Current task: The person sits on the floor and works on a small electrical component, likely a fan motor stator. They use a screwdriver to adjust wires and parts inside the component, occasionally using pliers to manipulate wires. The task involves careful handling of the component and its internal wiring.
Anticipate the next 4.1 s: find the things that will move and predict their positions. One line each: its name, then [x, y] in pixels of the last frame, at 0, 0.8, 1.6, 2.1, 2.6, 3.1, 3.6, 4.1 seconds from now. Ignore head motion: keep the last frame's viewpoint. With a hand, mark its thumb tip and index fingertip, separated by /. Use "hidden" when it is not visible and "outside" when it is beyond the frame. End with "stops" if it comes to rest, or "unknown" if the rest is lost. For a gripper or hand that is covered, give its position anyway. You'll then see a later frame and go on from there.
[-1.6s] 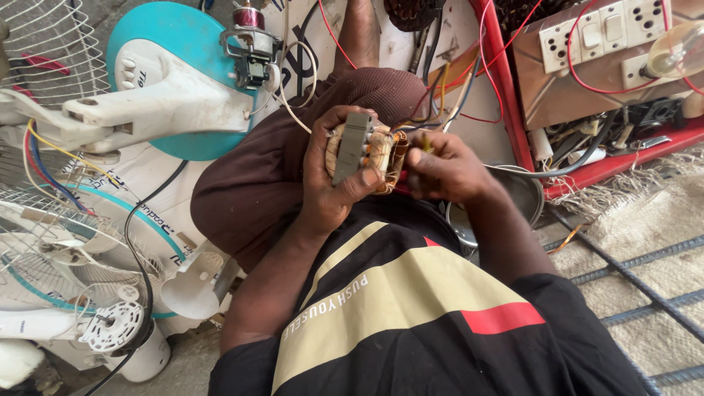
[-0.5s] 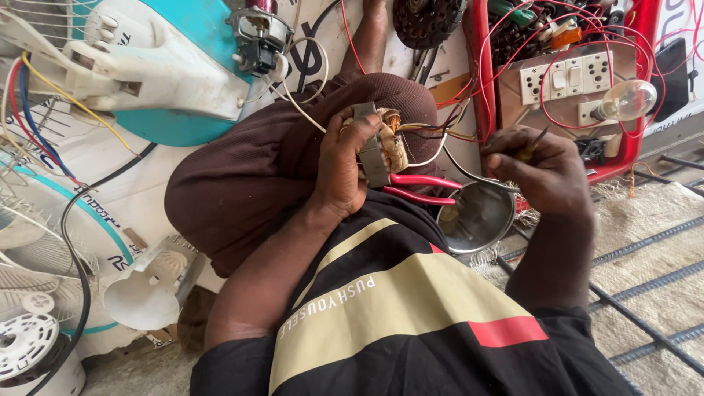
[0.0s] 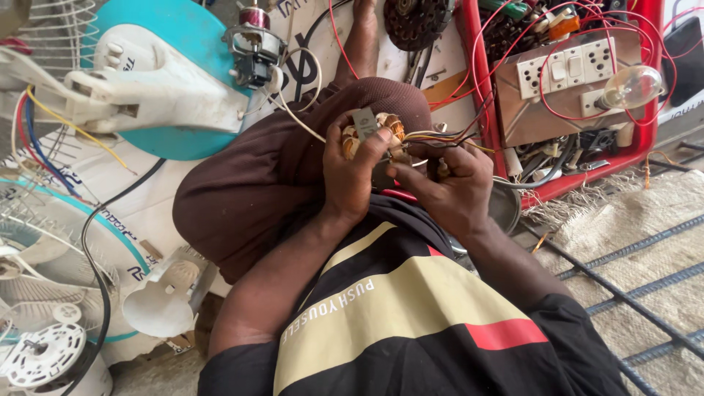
fan motor stator with copper windings: [372, 140] [375, 127] [377, 127] [378, 124] [385, 121] [386, 119] [370, 100] [366, 103]
yellow-handled screwdriver: [443, 167] [453, 156] [443, 152] [448, 159] [439, 148] [445, 148] [453, 134] [432, 132]
left hand: [380, 133]/[364, 113] [379, 127]/[352, 104] [385, 131]/[360, 109] [383, 123]/[355, 103] [400, 123]/[366, 103] [404, 116]/[367, 101] [386, 100]/[345, 63] [378, 94]/[352, 63]
right hand: [394, 171]/[413, 147] [424, 148]/[425, 142] [418, 149]/[416, 148] [419, 149]/[421, 143] [423, 139]/[428, 144] [422, 138]/[425, 130] [445, 151]/[443, 113] [433, 144]/[429, 124]

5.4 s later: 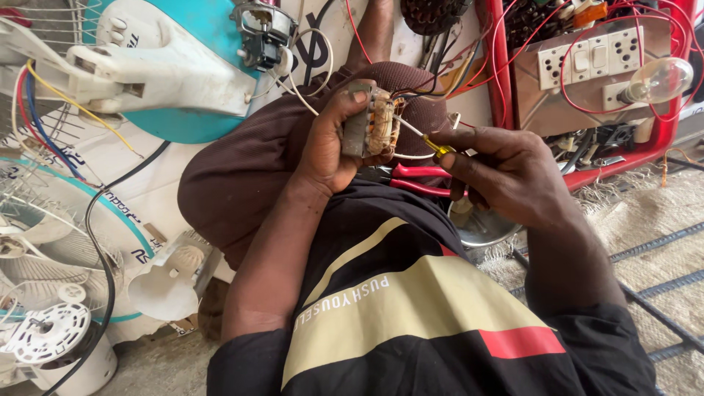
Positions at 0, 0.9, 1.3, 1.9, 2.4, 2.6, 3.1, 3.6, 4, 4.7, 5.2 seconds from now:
fan motor stator with copper windings: [370, 121] [372, 114] [369, 113] [366, 110] [353, 104] [356, 111] [367, 138] [366, 143] [369, 146] [372, 168] [375, 188]
yellow-handled screwdriver: [440, 150] [427, 135] [404, 142] [392, 135] [399, 140] [404, 140] [407, 149] [413, 156] [420, 142] [434, 125] [413, 143]
left hand: [356, 94]/[373, 82] [379, 104]/[371, 83] [367, 89]/[379, 85] [355, 85]/[371, 81] [368, 115]/[346, 67] [366, 122]/[350, 74] [363, 132]/[369, 94] [361, 133]/[372, 95] [333, 123]/[380, 110] [351, 142]/[389, 126] [350, 159]/[402, 164]
right hand: [449, 159]/[436, 137] [433, 153]/[424, 133] [399, 155]/[403, 136] [388, 145]/[395, 129] [393, 154]/[399, 139] [401, 156]/[405, 136] [412, 170]/[413, 137] [420, 175]/[420, 151] [465, 152]/[467, 127] [447, 68]/[444, 71] [418, 78]/[406, 82]

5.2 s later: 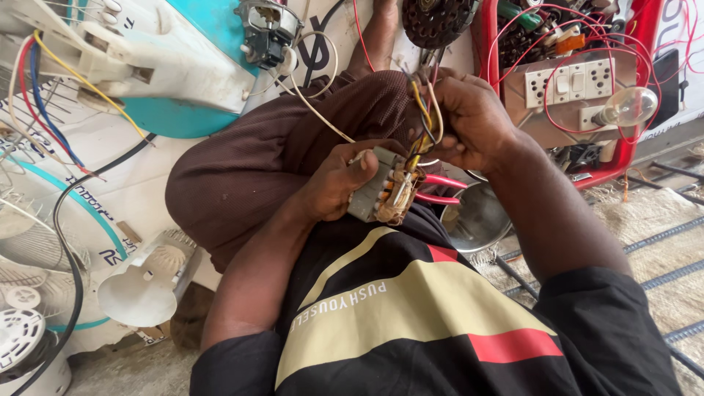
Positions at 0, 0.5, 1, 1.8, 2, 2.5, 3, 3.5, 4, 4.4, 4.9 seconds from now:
fan motor stator with copper windings: [384, 188] [380, 207] [369, 175] [378, 135] [375, 127] [366, 131] [365, 132] stops
yellow-handled screwdriver: [419, 148] [396, 154] [426, 160] [417, 156] [422, 156] [430, 148] [438, 139] [429, 121] [437, 123] [421, 127] [419, 128]
left hand: [366, 156]/[407, 167] [354, 157]/[404, 167] [344, 151]/[391, 136] [389, 145]/[380, 108] [388, 133]/[368, 93] [362, 120]/[357, 95] [352, 121]/[362, 96] [348, 126]/[362, 97] [345, 127]/[361, 98] [344, 126]/[363, 98] [336, 122]/[361, 98]
right hand: [428, 87]/[416, 90] [397, 94]/[376, 99] [458, 134]/[455, 135] [399, 168]/[410, 164] [395, 160]/[418, 165] [577, 83]/[599, 95] [408, 137]/[401, 138] [404, 121]/[396, 131] [411, 124]/[405, 129] [391, 130]/[389, 139] [392, 132]/[391, 136]

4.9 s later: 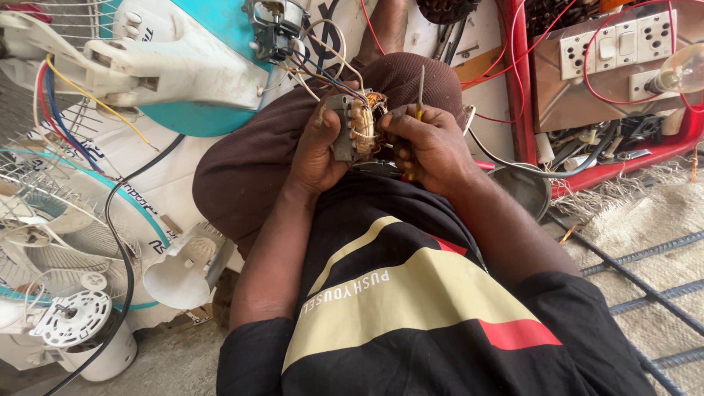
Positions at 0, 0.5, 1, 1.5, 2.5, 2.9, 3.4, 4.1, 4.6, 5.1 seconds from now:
fan motor stator with copper windings: [355, 126] [389, 119] [440, 86] [442, 88] [435, 87] stops
yellow-handled screwdriver: [419, 114] [442, 125] [491, 81] [484, 81] [477, 77] [471, 73] [475, 75] [478, 75] [474, 78] [471, 78]
left hand: [325, 116]/[356, 86] [334, 82]/[401, 92] [402, 120]/[401, 92] [408, 115]/[407, 92] [404, 85]/[402, 77] [399, 88]/[402, 75] [382, 91]/[371, 64] [371, 95]/[369, 81] [402, 96]/[406, 82] [402, 91]/[407, 79]
right hand: [391, 121]/[389, 125] [399, 171]/[416, 82] [426, 125]/[453, 48] [425, 133]/[445, 49] [421, 131]/[439, 49] stops

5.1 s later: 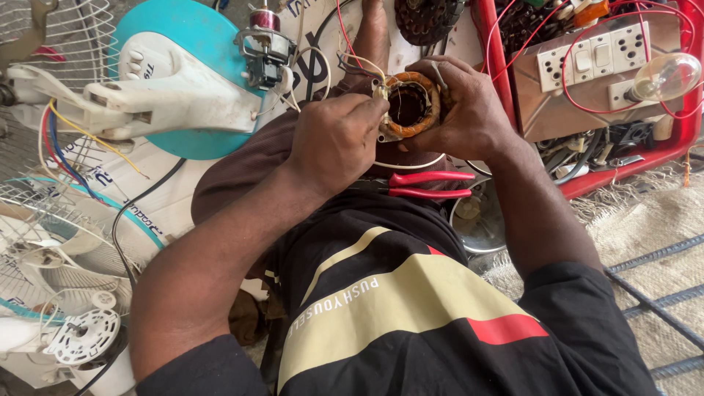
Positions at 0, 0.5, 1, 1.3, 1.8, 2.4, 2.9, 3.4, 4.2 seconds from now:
fan motor stator with copper windings: [409, 106] [405, 101] [409, 103] [415, 94] [429, 101] [419, 99] [415, 99] [416, 97] [420, 108]
yellow-handled screwdriver: [445, 96] [445, 92] [447, 95] [454, 83] [464, 93] [455, 86] [451, 87] [453, 85] [453, 99]
left hand: [380, 111]/[384, 100] [359, 107]/[360, 93] [374, 123]/[376, 111] [381, 116]/[380, 103] [388, 108]/[392, 94] [379, 124]/[386, 117] [367, 123]/[363, 115] [218, 84]/[209, 84] [395, 105]/[393, 101]
right hand: [403, 145]/[408, 73] [404, 144]/[411, 71] [406, 143]/[410, 71] [411, 140]/[417, 69] [425, 139]/[434, 71] [414, 140]/[419, 69] [410, 139]/[418, 65] [413, 140]/[418, 64] [424, 97]/[429, 71]

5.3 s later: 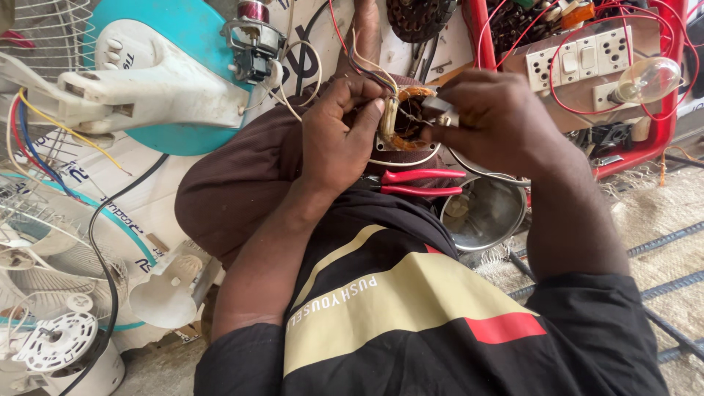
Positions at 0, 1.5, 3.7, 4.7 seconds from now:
yellow-handled screwdriver: [444, 117] [461, 117] stops
left hand: [380, 103]/[377, 94] [369, 78]/[361, 67] unknown
right hand: [432, 136]/[443, 112] [417, 154]/[434, 77] [417, 155]/[429, 83] [414, 154]/[426, 83]

